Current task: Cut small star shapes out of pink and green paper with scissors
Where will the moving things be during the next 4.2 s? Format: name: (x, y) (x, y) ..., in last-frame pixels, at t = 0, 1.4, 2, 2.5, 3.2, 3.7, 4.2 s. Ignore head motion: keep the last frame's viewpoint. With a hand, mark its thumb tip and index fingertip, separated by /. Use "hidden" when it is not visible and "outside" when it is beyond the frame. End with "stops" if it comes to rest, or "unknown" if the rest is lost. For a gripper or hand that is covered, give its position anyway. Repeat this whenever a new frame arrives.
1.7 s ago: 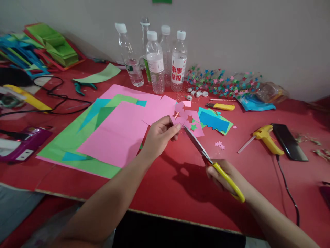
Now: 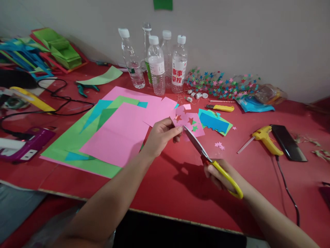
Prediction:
left hand: (182, 128)/(181, 131) (186, 130)/(186, 135) (187, 131)/(186, 136) (187, 130)/(186, 135) (180, 124)/(178, 130) (178, 123)/(176, 129) (176, 122)/(174, 129)

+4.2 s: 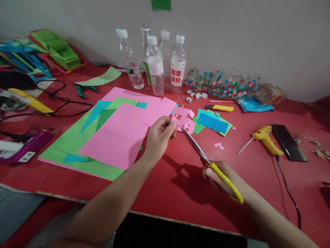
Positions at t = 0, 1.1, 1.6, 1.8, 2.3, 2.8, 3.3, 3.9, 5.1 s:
pink paper piece with star cutouts: (182, 118) (186, 120) (184, 117) (184, 118) (187, 121) (190, 122) (191, 124) (191, 123) (191, 127)
left hand: (175, 123)/(173, 130) (184, 128)/(185, 133) (183, 127)/(183, 132) (180, 127)/(181, 132) (184, 131)/(183, 135) (182, 128)/(180, 134) (182, 129)/(181, 135) (182, 128)/(180, 134) (181, 131)/(178, 135)

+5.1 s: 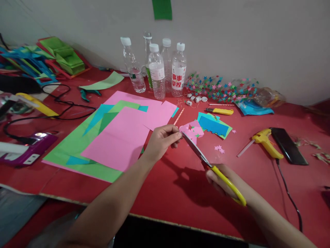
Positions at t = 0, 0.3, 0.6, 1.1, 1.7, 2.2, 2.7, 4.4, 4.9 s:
scissors with yellow and red handles: (212, 167) (212, 167) (212, 167) (211, 166) (210, 167) (207, 167) (208, 167) (199, 165) (199, 165)
pink paper piece with star cutouts: (191, 131) (191, 131) (191, 131) (191, 127) (189, 125) (187, 124) (188, 125) (174, 115) (175, 114)
left hand: (181, 134)/(179, 138) (182, 134)/(179, 138) (182, 134)/(179, 139) (182, 133)/(180, 140) (185, 135)/(182, 143) (184, 135)/(183, 142) (185, 136)/(184, 142) (175, 127)/(172, 131) (175, 127)/(171, 129)
right hand: (204, 172)/(214, 183) (205, 172)/(217, 184) (206, 172)/(214, 183) (204, 169)/(210, 184) (202, 169)/(205, 184) (198, 168)/(204, 184) (199, 168)/(207, 184) (274, 146)/(290, 145) (274, 147)/(292, 144)

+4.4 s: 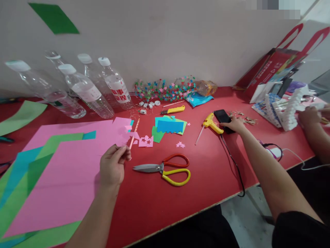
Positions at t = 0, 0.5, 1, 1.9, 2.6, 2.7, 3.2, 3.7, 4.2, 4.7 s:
scissors with yellow and red handles: (164, 169) (164, 169) (164, 169) (164, 169) (164, 169) (164, 169) (164, 169) (162, 170) (164, 164) (175, 144)
pink paper piece with star cutouts: (122, 135) (121, 134) (121, 135) (124, 135) (123, 136) (123, 136) (123, 135) (133, 140) (117, 136) (165, 153)
left hand: (127, 147)/(125, 151) (126, 147)/(122, 150) (126, 147)/(121, 151) (127, 147)/(120, 151) (127, 147)/(121, 151) (126, 147)/(120, 151) (127, 147)/(122, 150) (133, 148)/(132, 154) (119, 146)/(118, 152) (161, 161)/(160, 168)
right hand: (219, 124)/(228, 119) (219, 125)/(229, 118) (218, 125)/(230, 117) (226, 130)/(224, 118) (225, 126)/(224, 120) (226, 125)/(225, 121) (223, 124)/(222, 119) (171, 172)/(171, 164) (177, 164)/(176, 160) (166, 155)/(175, 151)

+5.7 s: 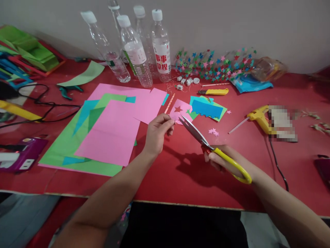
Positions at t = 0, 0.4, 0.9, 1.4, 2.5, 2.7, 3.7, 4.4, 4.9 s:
scissors with yellow and red handles: (213, 149) (214, 150) (212, 149) (211, 150) (209, 150) stops
pink paper piece with star cutouts: (180, 111) (183, 114) (190, 121) (190, 121) (193, 119) (192, 121) stops
left hand: (173, 120)/(171, 126) (173, 123)/(172, 128) (179, 129)/(177, 133) (180, 128)/(177, 134) (184, 128)/(183, 133) (179, 124)/(181, 128) (176, 125)/(177, 129) stops
right hand: (207, 155)/(211, 164) (208, 155)/(210, 165) (206, 155)/(211, 164) (204, 154)/(211, 164) (203, 153)/(207, 162) (201, 154)/(207, 163) (200, 158)/(212, 165) (198, 158)/(211, 163) (203, 156)/(207, 165)

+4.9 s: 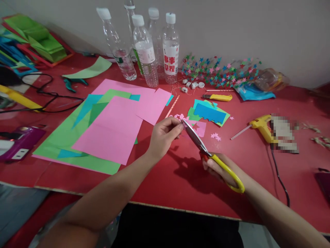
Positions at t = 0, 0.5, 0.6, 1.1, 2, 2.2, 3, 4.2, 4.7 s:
scissors with yellow and red handles: (211, 156) (210, 156) (209, 157) (209, 157) (256, 121) (262, 122) (251, 124) (248, 124) (248, 124)
pink paper piece with star cutouts: (197, 128) (197, 128) (197, 128) (197, 128) hidden hidden (184, 138) (159, 161) hidden
small pink paper scrap with star holes: (179, 118) (179, 118) (179, 118) (179, 118) (179, 118) (179, 118) (179, 118) hidden (174, 137)
small pink paper star: (184, 125) (183, 125) (184, 126) (183, 126) (200, 144) (215, 141) hidden hidden hidden
left hand: (182, 125)/(182, 129) (184, 126)/(181, 132) (184, 126)/(181, 132) (183, 126)/(181, 132) (200, 141)/(195, 145) (214, 140)/(209, 143) (186, 140)/(188, 133) (196, 125)/(193, 115) (178, 159)/(180, 141)
right hand: (205, 160)/(209, 170) (201, 159)/(206, 172) (201, 159)/(206, 172) (199, 158)/(206, 172) (251, 122)/(239, 133) (258, 120)/(243, 129) (244, 123)/(235, 133) (239, 123)/(233, 134) (238, 124)/(233, 134)

